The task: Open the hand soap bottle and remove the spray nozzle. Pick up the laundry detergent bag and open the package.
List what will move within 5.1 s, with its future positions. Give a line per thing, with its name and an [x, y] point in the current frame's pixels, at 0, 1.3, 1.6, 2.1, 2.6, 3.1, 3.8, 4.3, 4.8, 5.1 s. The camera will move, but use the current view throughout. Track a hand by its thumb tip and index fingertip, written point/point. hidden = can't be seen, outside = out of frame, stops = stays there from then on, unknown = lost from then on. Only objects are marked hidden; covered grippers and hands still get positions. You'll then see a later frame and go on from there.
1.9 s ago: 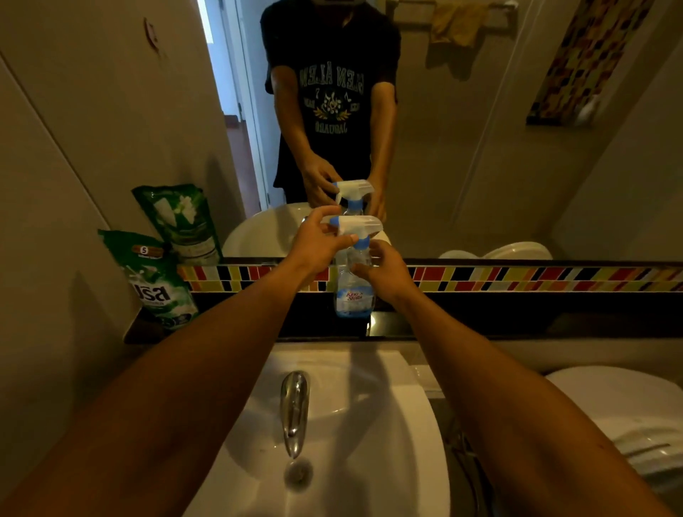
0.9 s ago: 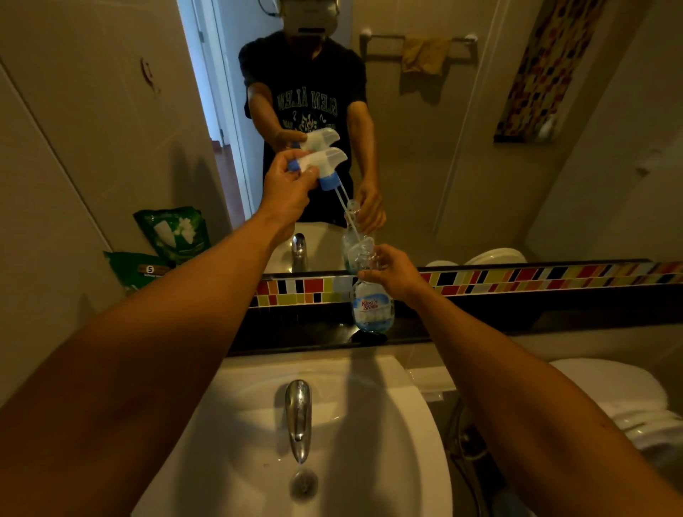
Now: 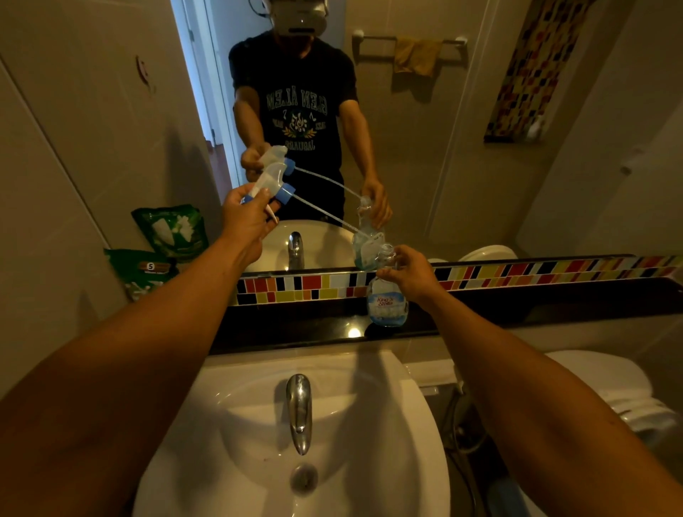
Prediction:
clear bottle with blue label: [387, 293] [347, 296] [339, 293] stops
white and blue spray nozzle: [271, 183] [282, 302] [285, 311] [285, 313] [280, 314] [280, 314] [280, 314] [280, 314] hidden hidden
green laundry detergent pouch: [141, 273] [141, 273] [141, 273] [141, 273] [141, 273] [141, 273] [152, 296] [164, 296] [227, 283] [264, 278]
left hand: [267, 191]/[259, 185] [277, 317]/[277, 314] [280, 324]/[277, 323] [276, 325]/[276, 322] [222, 309]/[215, 305] [125, 305]/[91, 283] [119, 291]/[126, 279] [132, 288]/[133, 288] [197, 248]/[203, 245] [239, 231]/[242, 229]
right hand: [378, 275]/[384, 256] [345, 277]/[346, 262] [337, 272]/[338, 256] [340, 279]/[347, 253] [286, 302]/[288, 294] [185, 292]/[189, 276] [193, 283]/[186, 287] [202, 281]/[196, 281] [263, 274]/[258, 263] [293, 284]/[306, 258]

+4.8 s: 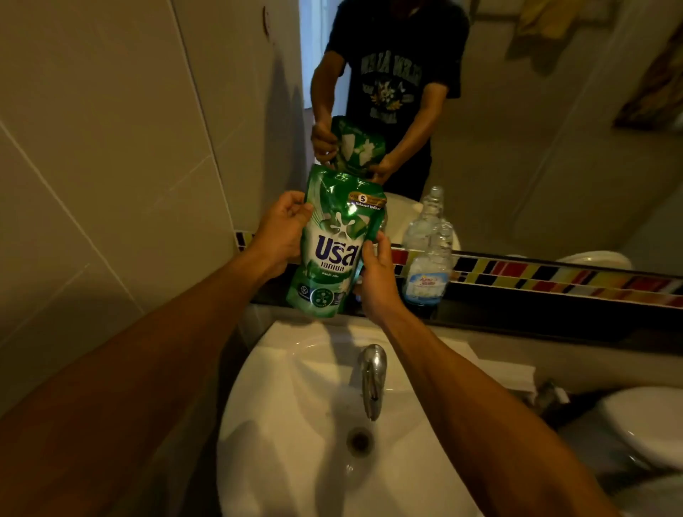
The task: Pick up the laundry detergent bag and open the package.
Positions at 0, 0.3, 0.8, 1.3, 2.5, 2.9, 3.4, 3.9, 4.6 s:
green laundry detergent pouch: [336, 243] [372, 243] [401, 251] [399, 249] [395, 238] [393, 235] [392, 234] stops
left hand: [309, 205]/[315, 203] [353, 193]/[355, 192] [385, 202]/[388, 199] [387, 198]/[393, 178] [399, 186]/[402, 167] [399, 184]/[403, 164] [399, 182]/[404, 163] stops
right hand: [364, 240]/[360, 229] [395, 256]/[411, 231] [394, 275]/[438, 238] [393, 271]/[431, 236] [395, 255]/[426, 232] [392, 254]/[423, 230] [392, 253]/[423, 228] stops

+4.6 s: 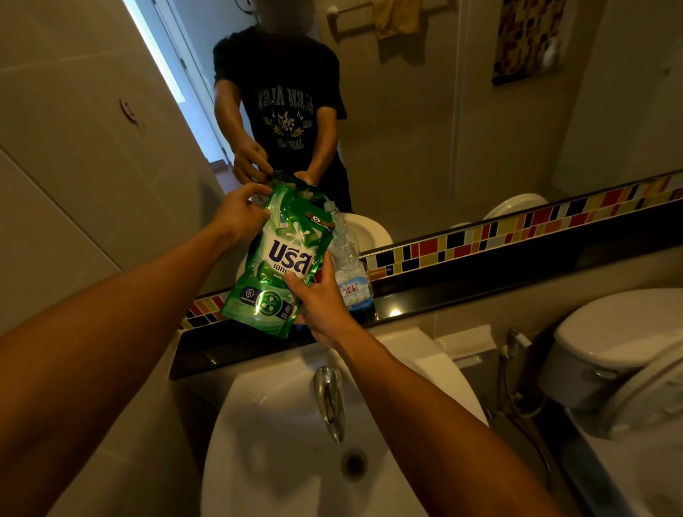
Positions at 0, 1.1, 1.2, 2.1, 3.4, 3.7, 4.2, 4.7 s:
green laundry detergent pouch: [281, 261] [278, 259] [278, 259] [277, 259] [286, 265] [296, 272] [271, 284] [202, 304]
left hand: [268, 212]/[270, 193] [267, 208]/[269, 189] [267, 208]/[269, 189] [267, 208]/[269, 189] [266, 219]/[265, 200] [265, 236]/[267, 230] [231, 268]/[230, 262] [156, 300]/[156, 295]
right hand: [284, 278]/[310, 245] [282, 276]/[308, 243] [282, 276]/[307, 243] [280, 275]/[306, 245] [287, 283]/[315, 249] [297, 287]/[320, 257] [286, 294]/[294, 263] [220, 307]/[225, 275]

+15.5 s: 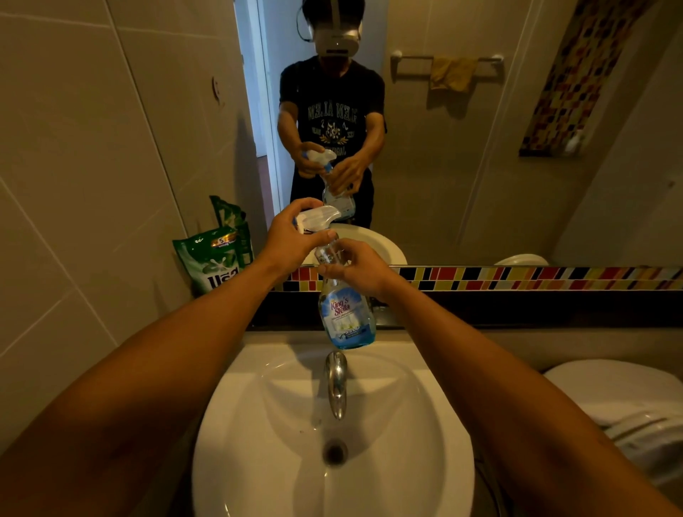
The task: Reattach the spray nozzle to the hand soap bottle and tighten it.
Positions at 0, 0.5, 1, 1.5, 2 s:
clear bottle with blue label: [343, 302] [341, 309] [353, 301] [377, 284] [382, 279]
white and blue spray nozzle: [319, 220] [323, 225] [337, 232] [376, 233] [383, 234]
left hand: [332, 233]/[322, 204] [334, 238]/[327, 210] [327, 243]/[312, 219] [365, 298]/[365, 282] [376, 298]/[374, 280]
right hand: [319, 266]/[323, 251] [325, 276]/[323, 263] [337, 276]/[341, 266] [371, 264]/[374, 249] [379, 263]/[382, 249]

